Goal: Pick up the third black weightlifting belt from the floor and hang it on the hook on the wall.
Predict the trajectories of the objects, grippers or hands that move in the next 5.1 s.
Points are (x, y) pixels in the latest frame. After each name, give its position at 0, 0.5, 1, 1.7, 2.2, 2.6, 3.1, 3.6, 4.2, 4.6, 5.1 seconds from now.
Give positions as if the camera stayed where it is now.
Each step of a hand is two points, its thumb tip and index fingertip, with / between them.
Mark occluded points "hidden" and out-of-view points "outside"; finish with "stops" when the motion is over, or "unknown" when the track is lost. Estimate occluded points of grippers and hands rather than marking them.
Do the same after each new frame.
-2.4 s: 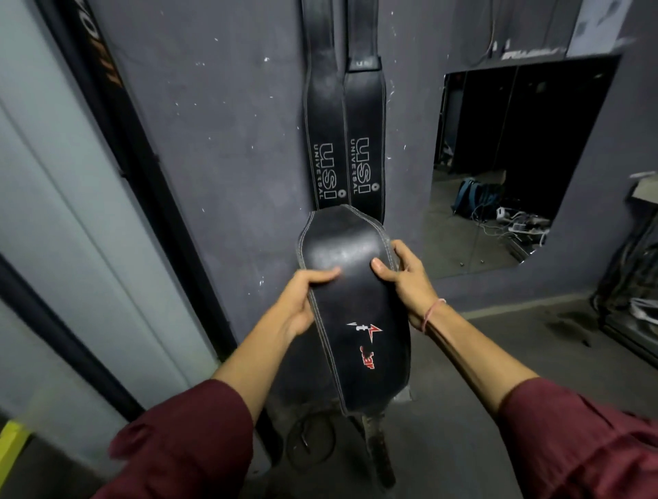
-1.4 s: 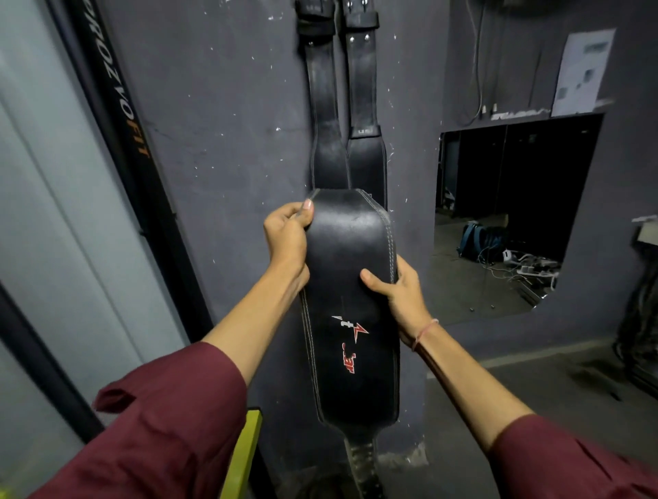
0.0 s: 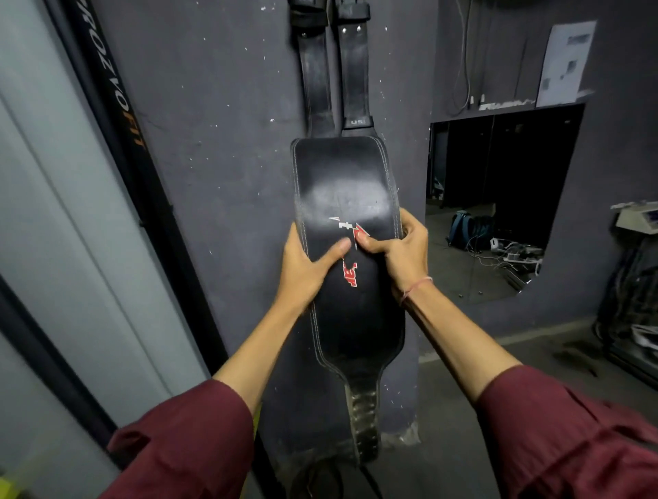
black leather weightlifting belt with red and white logo: (350, 231) (362, 228) (378, 281) (390, 358) (379, 392) (353, 401) (374, 373) (392, 397) (371, 358) (347, 309) (310, 232)
left hand: (348, 245)/(325, 223) (321, 244)/(341, 265) (354, 238)/(347, 197) (334, 222)/(345, 220) (370, 201)/(374, 199) (348, 207)/(354, 209) (369, 285)/(359, 258) (337, 142)/(364, 166) (327, 125)/(350, 146) (294, 112)/(316, 137) (250, 42)/(269, 69)
right hand: (356, 242)/(369, 223) (371, 233)/(384, 220) (390, 181)/(385, 198) (391, 290)/(383, 255) (390, 208)/(394, 222) (362, 264)/(355, 251) (366, 177)/(365, 200) (385, 224)/(378, 232) (381, 137)/(371, 168) (356, 111)/(347, 135) (305, 38)/(300, 55)

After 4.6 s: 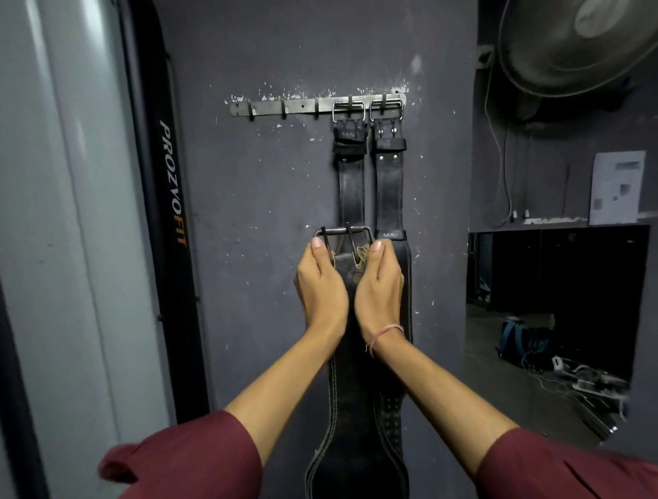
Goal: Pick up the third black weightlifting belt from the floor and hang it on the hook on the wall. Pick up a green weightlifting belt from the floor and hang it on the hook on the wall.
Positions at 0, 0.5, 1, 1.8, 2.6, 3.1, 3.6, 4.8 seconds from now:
black leather weightlifting belt with red and white logo: (357, 468) (326, 351) (324, 265) (318, 245) (321, 297) stops
left hand: (314, 239)/(334, 264) (289, 172)/(302, 193) (296, 112)/(307, 134) (301, 104)/(307, 113) (295, 201)/(298, 196) (282, 325)/(289, 325) outside outside
right hand: (379, 242)/(367, 264) (338, 171)/(333, 184) (341, 113)/(333, 124) (338, 107)/(335, 108) (324, 201)/(318, 192) (304, 331)/(305, 319) outside outside

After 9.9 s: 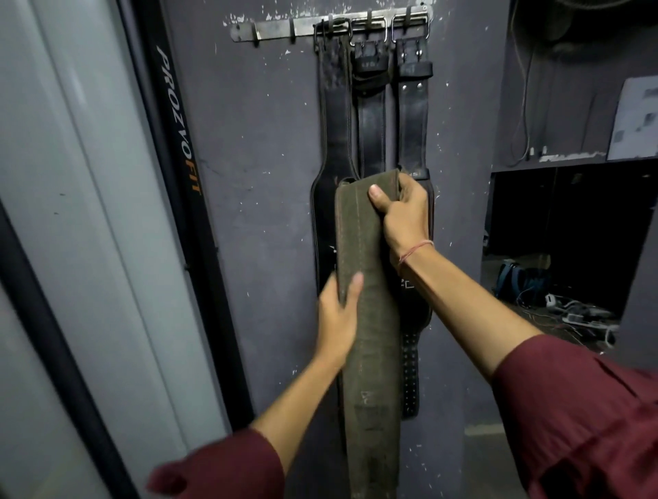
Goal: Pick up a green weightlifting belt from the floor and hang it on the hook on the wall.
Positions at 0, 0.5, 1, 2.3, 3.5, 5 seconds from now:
olive green weightlifting belt: (368, 314) (355, 346) (347, 318) (355, 385) (306, 211) (306, 230)
left hand: (360, 278)/(362, 272) (339, 232)/(341, 238) (322, 212)/(328, 216) (322, 220)/(328, 229) (253, 65)/(268, 90) (288, 167)/(292, 162)
right hand: (370, 189)/(370, 184) (355, 348)/(364, 312) (344, 272)/(345, 264) (375, 222)/(359, 234) (318, 69)/(311, 82) (317, 166)/(319, 168)

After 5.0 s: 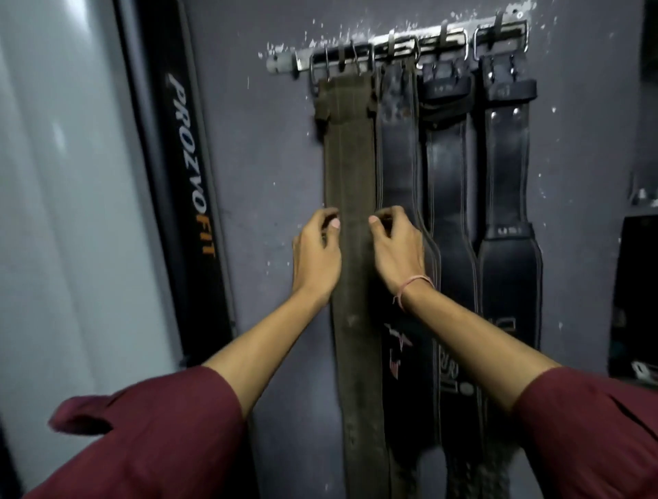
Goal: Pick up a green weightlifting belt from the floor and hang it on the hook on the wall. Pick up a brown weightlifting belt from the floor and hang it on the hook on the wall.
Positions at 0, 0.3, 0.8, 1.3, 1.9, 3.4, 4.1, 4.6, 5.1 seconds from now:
left hand: (333, 221)/(339, 213) (332, 410)/(342, 400) outside outside outside outside outside (405, 464)/(405, 472) (363, 329)/(367, 330)
right hand: (374, 218)/(376, 221) (383, 413)/(385, 402) outside outside outside outside outside (436, 399)/(432, 395) outside

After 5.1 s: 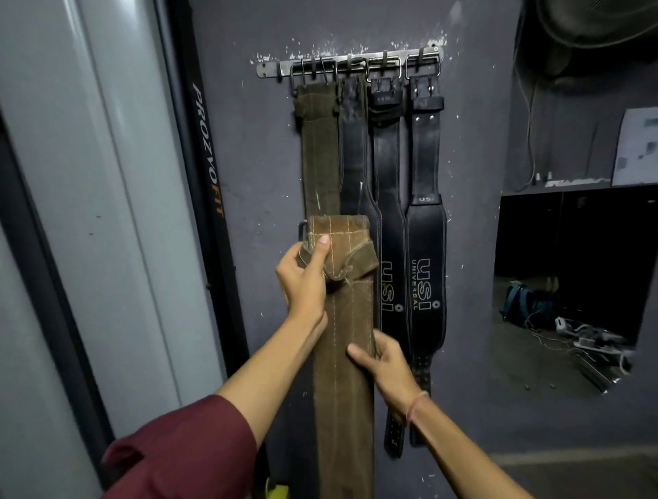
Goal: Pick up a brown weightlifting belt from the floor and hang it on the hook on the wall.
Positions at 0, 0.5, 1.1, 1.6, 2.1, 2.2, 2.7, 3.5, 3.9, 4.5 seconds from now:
brown suede weightlifting belt: (344, 386) (357, 361) (370, 340) (383, 318) (380, 336) (380, 336) (373, 360) (388, 382) (365, 378) (342, 322)
left hand: (325, 240)/(328, 244) (319, 216)/(325, 228) (363, 361)/(364, 349) (337, 239)/(372, 256) (360, 254)/(341, 245) (363, 254)/(349, 244) (334, 252)/(366, 265) (357, 219)/(363, 228) (331, 206)/(351, 219) (293, 175)/(311, 192)
right hand: (348, 351)/(346, 337) (361, 354)/(359, 338) (373, 256)/(368, 252) (388, 249)/(383, 241) (390, 432)/(389, 413) (387, 385)/(384, 375) (380, 247)/(384, 241) (390, 311)/(384, 277) (403, 231)/(373, 226) (356, 176)/(343, 184)

